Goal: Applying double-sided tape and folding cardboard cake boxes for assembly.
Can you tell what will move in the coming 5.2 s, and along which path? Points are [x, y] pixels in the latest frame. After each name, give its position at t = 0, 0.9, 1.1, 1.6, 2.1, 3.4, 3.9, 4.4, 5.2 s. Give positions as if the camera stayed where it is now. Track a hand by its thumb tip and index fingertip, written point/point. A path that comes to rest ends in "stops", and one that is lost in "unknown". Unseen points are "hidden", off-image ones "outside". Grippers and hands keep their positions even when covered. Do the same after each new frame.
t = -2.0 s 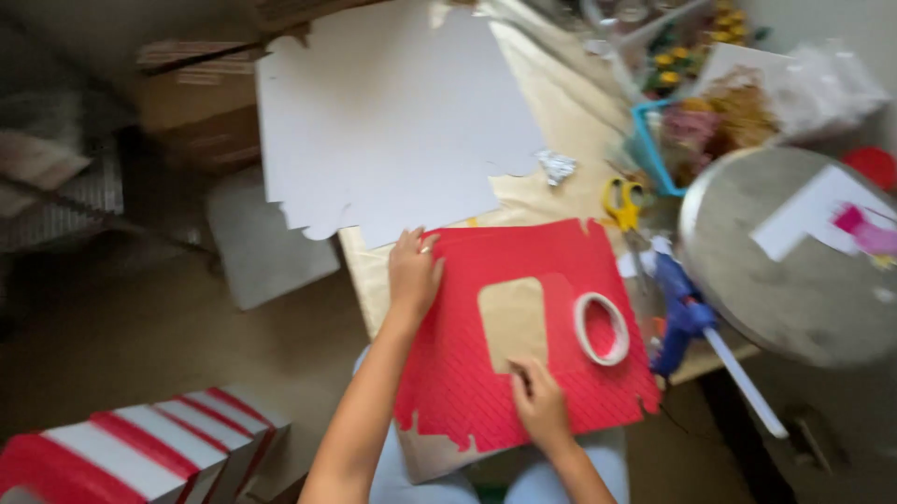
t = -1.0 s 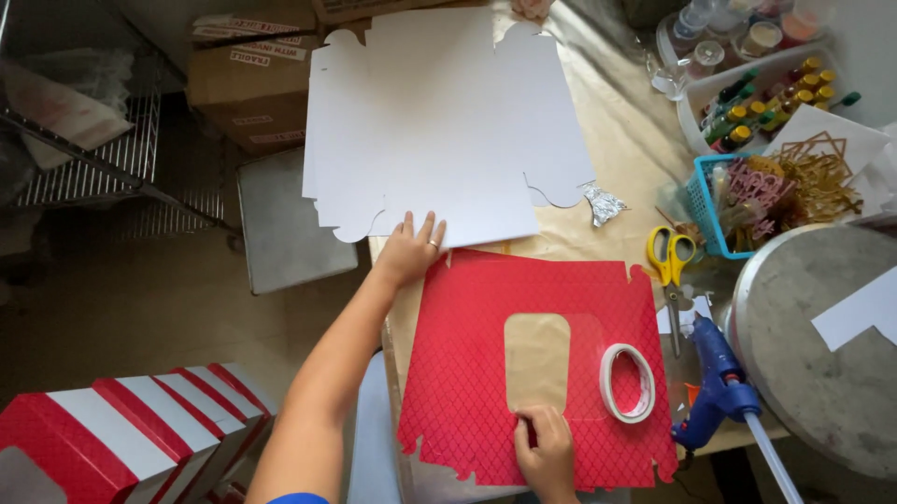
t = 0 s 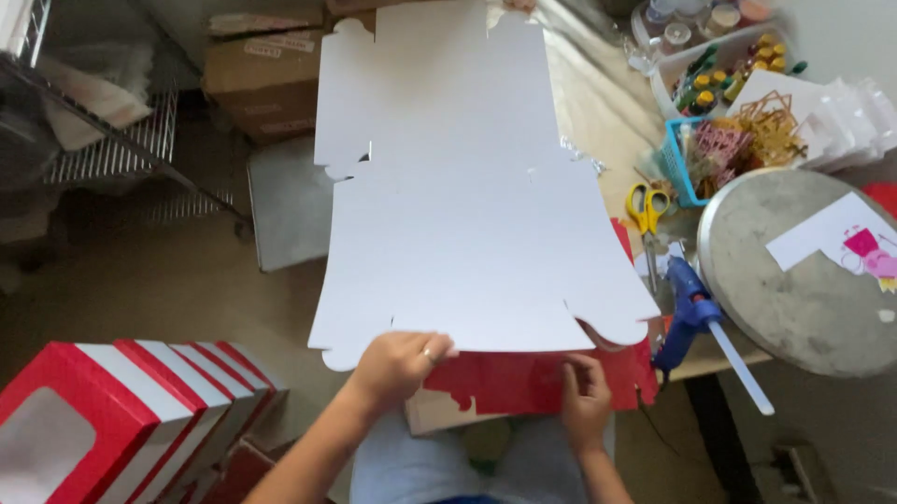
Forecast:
white die-cut cardboard box blank: [469, 249] [408, 259] [291, 280] [202, 301] [330, 287] [496, 283] [474, 325] stops
red cardboard lid sheet with window: [526, 375] [512, 310] [520, 315] [488, 298] [577, 410] stops
roll of white double-sided tape: [598, 323] [598, 323] [598, 323] [598, 323] [598, 323] [844, 333] [806, 335] stops
left hand: [448, 351]/[445, 352] [262, 380]/[277, 368] [188, 368]/[206, 356] [123, 376]/[158, 362] [223, 374]/[241, 361] [458, 434]/[457, 421] [266, 442]/[178, 431] unknown
right hand: [563, 369]/[562, 364] [486, 440]/[501, 382] [506, 422]/[498, 389] [537, 372]/[532, 354] [496, 411]/[508, 365] [829, 362]/[847, 358] [638, 439]/[668, 434] [462, 483]/[471, 456] [472, 495]/[473, 462]

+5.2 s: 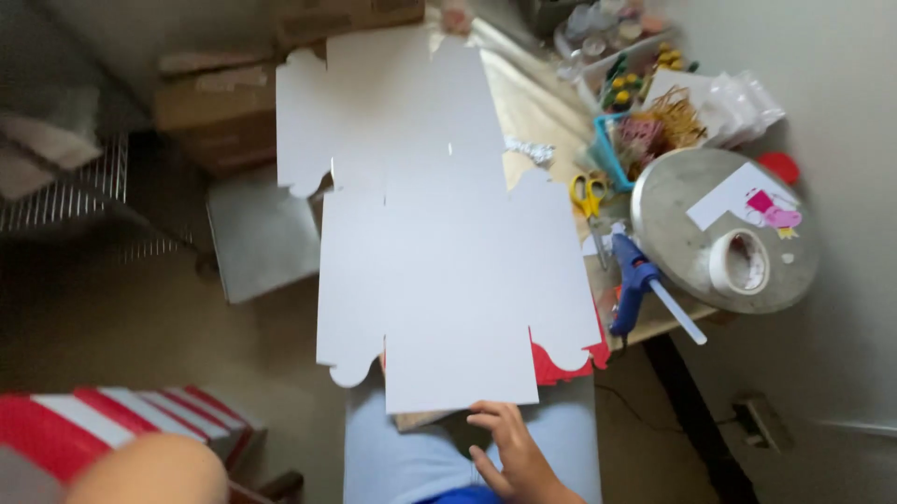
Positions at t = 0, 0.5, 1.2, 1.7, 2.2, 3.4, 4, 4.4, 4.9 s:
roll of white double-sided tape: [740, 263] [740, 263] [740, 263] [740, 263] [740, 263] [740, 263] [780, 297] [670, 425] [535, 342]
left hand: [375, 352]/[344, 333] [460, 388]/[468, 348] [423, 396]/[441, 358] [423, 356]/[435, 342] [429, 304]/[436, 277] [480, 382]/[488, 344] [459, 412]/[479, 391] [472, 370]/[476, 331] [474, 367]/[481, 333]
right hand: [476, 449]/[476, 416] [496, 411]/[500, 371] [523, 396]/[494, 369] [530, 353]/[519, 352] [505, 305]/[510, 279] [684, 384]/[689, 380] [758, 332]/[774, 330] [676, 417]/[684, 410] [551, 323]/[537, 328]

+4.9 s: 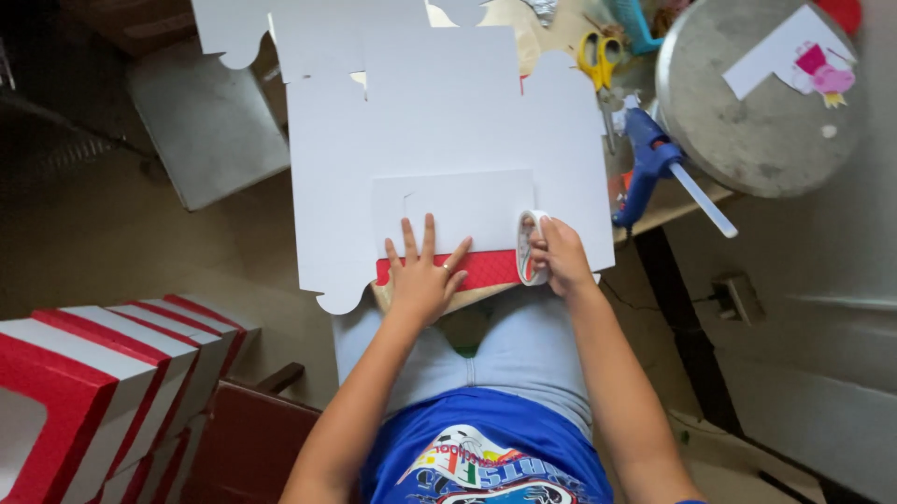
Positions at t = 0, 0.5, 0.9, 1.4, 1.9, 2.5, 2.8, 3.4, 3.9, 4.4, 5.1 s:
roll of white double-sided tape: [531, 248] [527, 246] [527, 248] [523, 251] [555, 240] [523, 247] [516, 240] [525, 222] [526, 223] [525, 214] [528, 200]
right hand: [544, 222]/[528, 230] [579, 211]/[523, 222] [556, 224]/[520, 224] [512, 252]/[540, 231] [563, 240]/[578, 231] [533, 233]/[539, 226] [541, 227]/[519, 236] [530, 218]/[522, 226] [534, 215]/[524, 229] [537, 197]/[525, 217] [540, 183]/[527, 204]

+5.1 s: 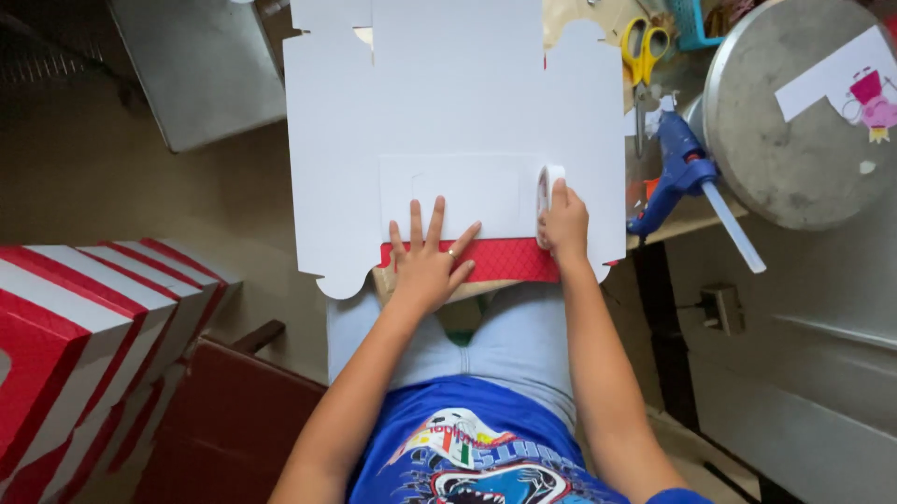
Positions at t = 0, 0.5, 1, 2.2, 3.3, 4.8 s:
roll of white double-sided tape: [549, 202] [541, 215] [531, 227] [516, 195] [508, 217] [496, 203]
right hand: [563, 184]/[545, 203] [554, 186]/[535, 209] [541, 201]/[523, 220] [523, 178]/[510, 204] [517, 189]/[502, 210] [501, 178]/[489, 205]

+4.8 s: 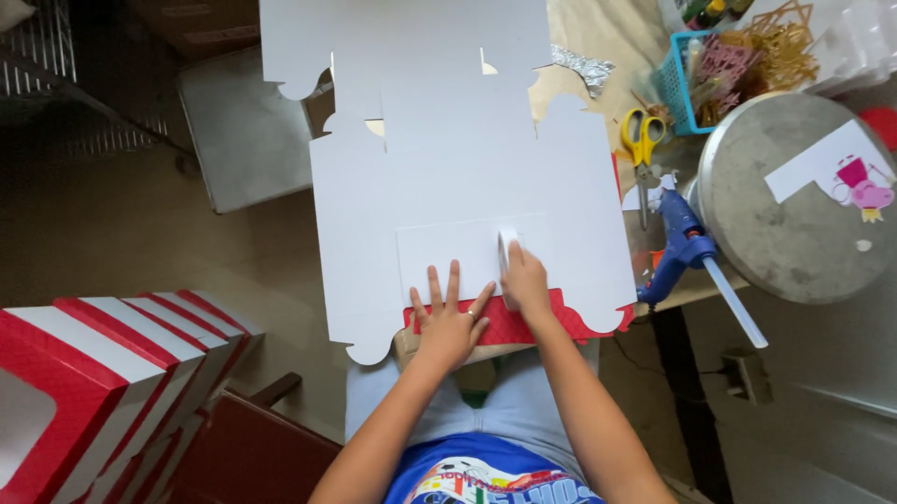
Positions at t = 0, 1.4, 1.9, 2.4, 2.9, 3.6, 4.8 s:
roll of white double-sided tape: [509, 260] [498, 276] [504, 282] [494, 263] [483, 238] [483, 248] [446, 244]
left hand: [484, 321]/[490, 287] [470, 367]/[464, 291] [463, 380]/[468, 293] [461, 375]/[468, 289] [459, 374]/[469, 291] [459, 374]/[466, 290] [456, 364]/[435, 299]
right hand: [513, 238]/[502, 262] [503, 256]/[493, 282] [506, 256]/[496, 280] [501, 239]/[488, 262] [491, 222]/[479, 247] [487, 236]/[476, 257] [452, 236]/[444, 261]

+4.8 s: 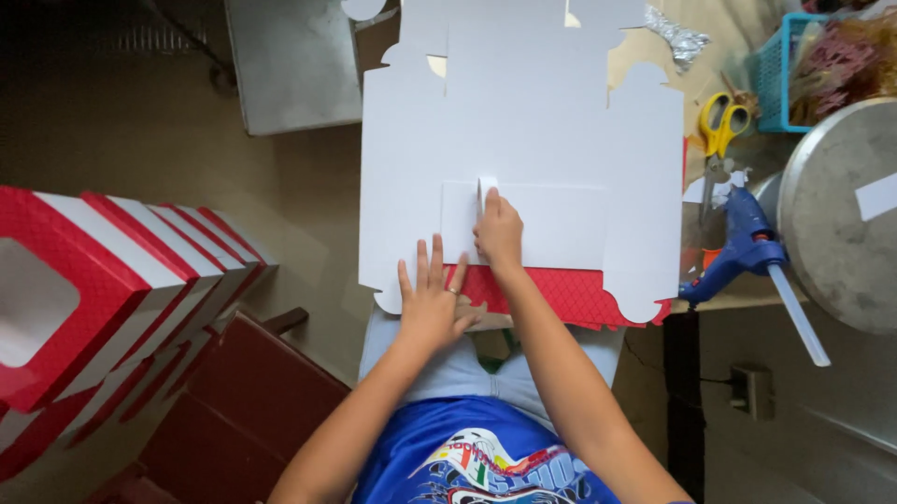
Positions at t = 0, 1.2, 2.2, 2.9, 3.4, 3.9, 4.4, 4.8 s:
roll of white double-sided tape: [486, 207] [467, 244] [452, 208] [459, 224] [502, 229] [587, 249] [537, 271] [484, 280]
left hand: [475, 331]/[466, 260] [468, 320]/[444, 261] stops
right hand: [494, 199]/[481, 225] [476, 227]/[464, 251] [456, 192]/[448, 219] [466, 204]/[457, 227] [521, 200]/[515, 230] [592, 227]/[574, 246] [534, 249]/[548, 270] [472, 283]/[496, 288]

